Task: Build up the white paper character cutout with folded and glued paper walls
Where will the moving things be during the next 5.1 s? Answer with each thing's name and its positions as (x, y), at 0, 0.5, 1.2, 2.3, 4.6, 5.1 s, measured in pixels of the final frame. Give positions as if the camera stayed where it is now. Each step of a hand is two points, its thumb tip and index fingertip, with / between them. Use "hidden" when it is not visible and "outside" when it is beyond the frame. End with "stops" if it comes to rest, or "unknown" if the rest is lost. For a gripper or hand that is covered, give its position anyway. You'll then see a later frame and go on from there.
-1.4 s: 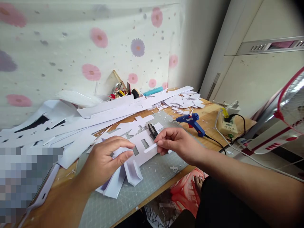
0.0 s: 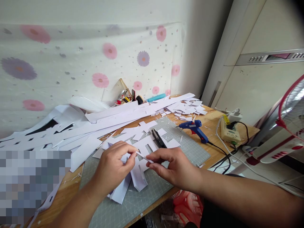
small narrow white paper strip: (143, 156) (138, 160) (141, 157) (155, 146) (184, 146) (184, 146)
left hand: (133, 151)/(137, 155) (129, 151)/(133, 159) (129, 153)/(132, 160) (124, 144)/(124, 148) (98, 133)/(99, 135) unknown
right hand: (149, 168)/(144, 164) (146, 173)/(140, 169) (151, 160)/(145, 158) (163, 147)/(159, 148) (183, 100)/(182, 97) unknown

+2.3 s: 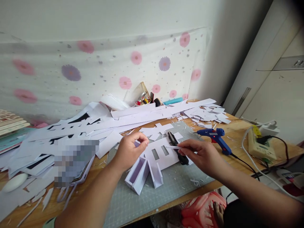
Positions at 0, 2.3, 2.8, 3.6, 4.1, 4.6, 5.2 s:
small narrow white paper strip: (172, 148) (202, 153) stops
long white paper strip: (133, 118) (133, 118) (133, 118) (133, 118) (126, 120) (109, 125) (101, 112)
left hand: (146, 140)/(146, 144) (122, 128)/(122, 130) unknown
right hand: (182, 149)/(177, 150) (204, 105)/(203, 102) unknown

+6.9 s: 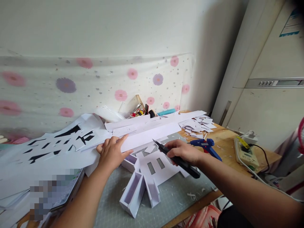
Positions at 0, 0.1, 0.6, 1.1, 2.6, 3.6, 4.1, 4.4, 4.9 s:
black utility knife: (178, 160) (175, 159) (166, 160) (165, 162) (169, 177) stops
long white paper strip: (113, 144) (114, 144) (116, 146) (115, 148) (113, 145) (116, 146) (115, 142) (101, 142) (109, 144)
medium white paper rectangle: hidden hidden hidden hidden hidden hidden hidden (177, 135) (177, 149)
left hand: (129, 148)/(127, 136) (131, 149)/(129, 136) (134, 151)/(134, 138) (134, 150)/(135, 137) (132, 148)/(132, 135) (143, 157)/(142, 139) (137, 150)/(137, 135) (134, 147)/(133, 132) (140, 149)/(140, 139)
right hand: (168, 156)/(164, 155) (164, 152)/(162, 154) (158, 149)/(156, 155) (159, 153)/(160, 155) (157, 156)/(156, 150) (157, 165)/(153, 142) (153, 157)/(152, 138) (157, 144)/(160, 126) (158, 166)/(153, 142)

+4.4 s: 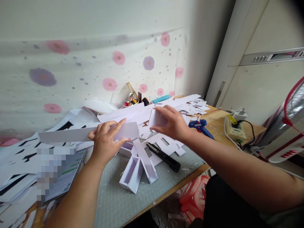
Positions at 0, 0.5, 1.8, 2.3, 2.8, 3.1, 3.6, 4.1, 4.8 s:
black utility knife: (164, 157) (164, 157) (164, 157) (173, 160) (183, 163) (189, 169) (208, 154) (187, 163) (172, 162)
medium white paper rectangle: (169, 119) (170, 132) (167, 147) (163, 142) (165, 147) (167, 149) (166, 151) (168, 148) (169, 149)
left hand: (128, 136)/(125, 121) (133, 136)/(132, 127) (148, 153)/(145, 161) (145, 149)/(139, 158) (147, 152)/(143, 159) (149, 157)/(146, 164) stops
right hand: (150, 129)/(151, 112) (152, 150)/(146, 128) (160, 147)/(160, 150) (162, 161)/(163, 158) (196, 169)/(176, 157) (199, 177)/(177, 171) (207, 173)/(180, 143) (171, 172)/(165, 160) (164, 172)/(159, 167)

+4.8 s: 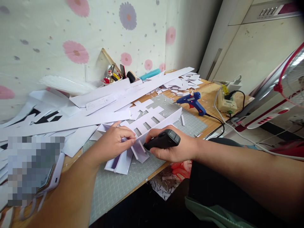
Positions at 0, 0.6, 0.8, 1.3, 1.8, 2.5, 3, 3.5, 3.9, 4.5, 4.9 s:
black utility knife: (161, 141) (165, 132) (167, 132) (165, 132) (172, 123) (143, 109) (139, 108) (140, 107) (134, 109) (130, 107) (139, 92)
medium white paper rectangle: (158, 127) (153, 122) (153, 123) (153, 122) (152, 115) (138, 112) (130, 113) (127, 114) (120, 114) (126, 111) (137, 104)
small white paper rectangle: hidden hidden hidden hidden hidden hidden hidden hidden hidden (79, 124) (107, 120)
left hand: (136, 140)/(135, 145) (133, 128)/(132, 137) (132, 127)/(131, 137) (133, 128)/(130, 139) (134, 127)/(131, 138) (107, 116)/(117, 121) (97, 113)/(107, 126) (100, 114)/(113, 128) (89, 112)/(105, 131) (67, 107)/(80, 128) (103, 109)/(109, 125)
right hand: (153, 152)/(147, 148) (153, 144)/(147, 139) (154, 145)/(147, 140) (152, 143)/(146, 139) (150, 132)/(145, 126) (135, 110)/(124, 102) (129, 112)/(118, 103) (128, 112)/(118, 101) (122, 112)/(112, 100) (122, 109)/(112, 100) (145, 99)/(131, 95)

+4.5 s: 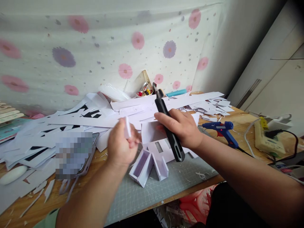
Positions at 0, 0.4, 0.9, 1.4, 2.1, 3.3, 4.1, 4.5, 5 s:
black utility knife: (168, 124) (171, 110) (192, 132) (183, 141) (177, 151) (175, 148) (182, 124) (176, 136) (170, 147)
medium white paper rectangle: (169, 129) (167, 121) (173, 121) stops
small white paper rectangle: (127, 128) (146, 130) (156, 137) (157, 137) (160, 144) (168, 158) (159, 145) (165, 149) (162, 154)
left hand: (124, 114)/(127, 132) (146, 121)/(145, 134) (160, 132)/(157, 143) (160, 132)/(159, 145) (159, 140)/(164, 152) (166, 155)/(173, 165) (164, 143)/(161, 148) (165, 154)/(155, 161) (163, 160)/(156, 162)
right hand: (160, 124)/(153, 114) (174, 116)/(163, 110) (191, 142)/(181, 141) (190, 146)/(173, 132) (182, 143)/(177, 146) (177, 139)/(174, 141) (175, 131)/(177, 134) (166, 149)/(170, 148) (167, 160)/(169, 159)

